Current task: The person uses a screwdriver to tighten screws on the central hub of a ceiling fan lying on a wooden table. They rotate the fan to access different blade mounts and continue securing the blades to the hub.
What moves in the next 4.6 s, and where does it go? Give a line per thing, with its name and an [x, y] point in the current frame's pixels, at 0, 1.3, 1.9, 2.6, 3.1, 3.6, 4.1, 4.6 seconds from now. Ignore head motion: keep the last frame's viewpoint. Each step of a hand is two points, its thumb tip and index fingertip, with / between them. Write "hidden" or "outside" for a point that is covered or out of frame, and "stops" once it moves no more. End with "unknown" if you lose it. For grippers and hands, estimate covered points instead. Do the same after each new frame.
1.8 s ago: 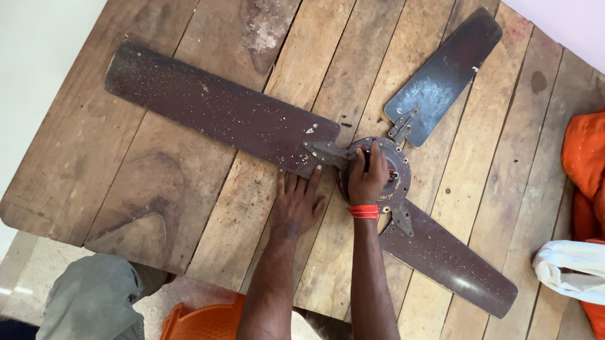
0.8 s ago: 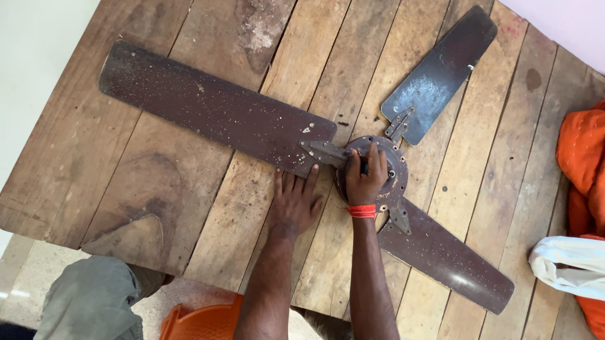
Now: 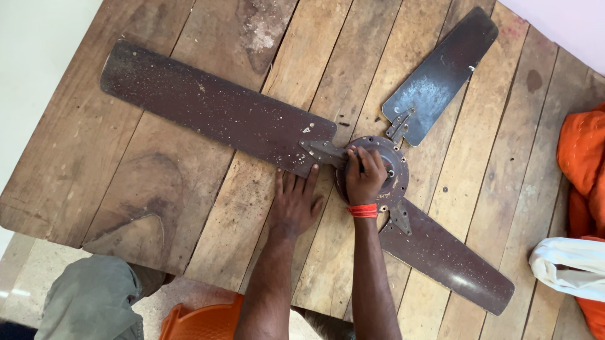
brown speckled fan blade: [446, 258] [446, 258] [446, 258] [446, 258] [446, 258] [446, 258] [458, 263] [455, 262]
small screwdriver: [360, 157] [358, 157] [358, 154] [359, 155] [361, 159] [514, 245] [420, 221] [409, 209]
left hand: [324, 197]/[313, 164] [322, 197]/[312, 164] [322, 197]/[313, 165] [321, 198]/[311, 164] [322, 197]/[311, 164] [315, 204]/[305, 167] stops
right hand: [351, 152]/[356, 147] [350, 148]/[361, 142] [354, 151]/[361, 143] [355, 149]/[358, 141] [355, 149]/[362, 150] [509, 249]/[521, 240] [412, 222]/[416, 215] [385, 219]/[404, 207]

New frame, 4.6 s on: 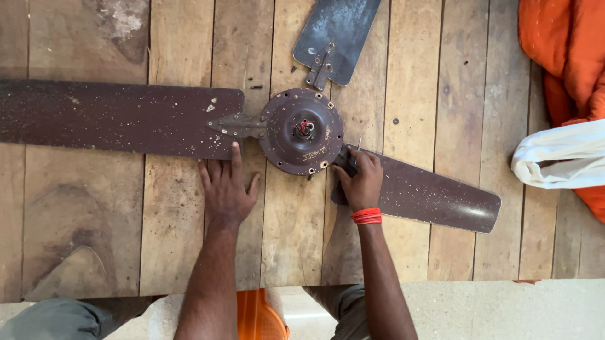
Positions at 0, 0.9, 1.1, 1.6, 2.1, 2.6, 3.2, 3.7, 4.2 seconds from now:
ceiling fan hub with long brown blade: [301, 131] [301, 131] [301, 131] [301, 131] [301, 131] [295, 122] [294, 120] [289, 118] [294, 115]
brown speckled fan blade: [418, 192] [412, 193] [411, 195] [410, 195] [410, 202] [408, 198] [408, 194] stops
small screwdriver: [357, 150] [359, 154] [354, 151] [355, 151] [349, 148] [352, 149] [353, 144] [367, 140] [361, 139]
small dark screw: [310, 177] [310, 177] [310, 177] [310, 177] [310, 177] [310, 177] [310, 177] [310, 177] [299, 164]
left hand: [259, 178]/[232, 142] [257, 180]/[230, 145] [258, 180]/[231, 145] [258, 176]/[237, 142] [267, 172]/[241, 126] [275, 166]/[278, 88] [286, 171]/[267, 95] [293, 166]/[258, 100] [302, 187]/[298, 162]
right hand: [335, 168]/[351, 150] [337, 176]/[349, 155] [329, 178]/[345, 155] [331, 173]/[346, 152] [329, 178]/[339, 152] [329, 179]/[343, 155] [331, 169]/[345, 146] [337, 161]/[358, 138] [334, 163]/[353, 140]

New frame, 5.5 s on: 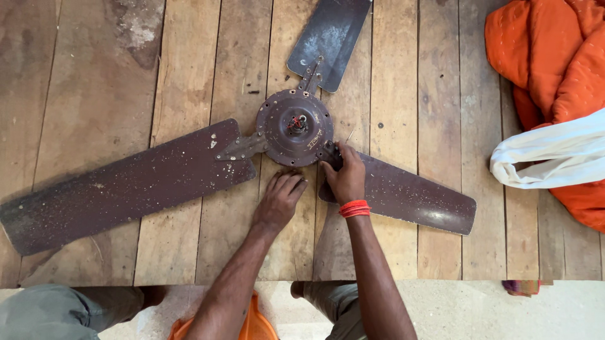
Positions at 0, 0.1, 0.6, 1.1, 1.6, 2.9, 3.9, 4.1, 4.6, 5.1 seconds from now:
small screwdriver: [347, 141] [347, 140] [323, 162] [331, 160] [351, 147] [334, 144] stops
small dark screw: hidden hidden [313, 170] [310, 170] [336, 147] [322, 146] [322, 151] stops
left hand: [295, 192]/[304, 182] [294, 192]/[305, 180] [299, 196]/[314, 179] [312, 208]/[312, 180] [307, 183]/[308, 153] [315, 176]/[313, 146] stops
right hand: [323, 163]/[338, 141] [323, 162]/[338, 142] [317, 176]/[310, 166] [316, 173]/[318, 162] [337, 150]/[343, 141] [325, 152]/[326, 143] [325, 155]/[326, 147] stops

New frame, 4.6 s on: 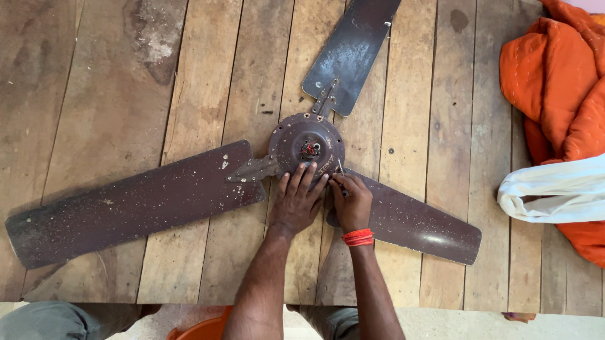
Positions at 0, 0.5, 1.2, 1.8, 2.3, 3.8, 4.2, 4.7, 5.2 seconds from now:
small screwdriver: [343, 175] [343, 174] [343, 175] [358, 178] [355, 183] [345, 182] [345, 184] [345, 181] [355, 175]
right hand: [333, 181]/[336, 174] [331, 183]/[336, 175] [330, 183]/[336, 177] [353, 180]/[355, 171] [351, 180]/[352, 175] [338, 176]/[342, 168] [338, 180]/[340, 179] [343, 179]/[341, 170] [355, 173]/[357, 172]

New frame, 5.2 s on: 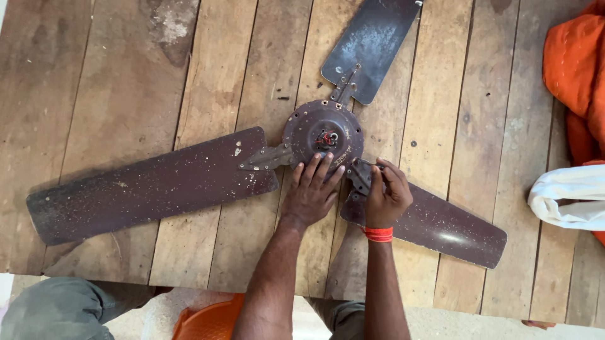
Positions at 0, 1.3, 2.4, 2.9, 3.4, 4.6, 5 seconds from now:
small screwdriver: [376, 169] [372, 173] [375, 184] hidden hidden hidden hidden
right hand: [376, 167]/[379, 165] [366, 164]/[369, 162] [357, 188]/[374, 177] [346, 184]/[364, 170] [350, 181]/[364, 166] stops

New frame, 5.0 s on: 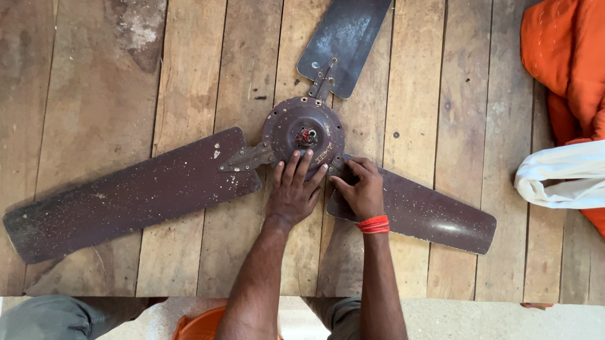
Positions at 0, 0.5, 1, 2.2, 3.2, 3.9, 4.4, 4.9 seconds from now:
small screwdriver: hidden [362, 167] [354, 174] [360, 128] hidden hidden hidden hidden
right hand: [333, 179]/[348, 159] [363, 163]/[360, 154] [350, 158]/[351, 154] [352, 127]/[357, 120] [351, 160]/[351, 158] [343, 158]/[347, 157] stops

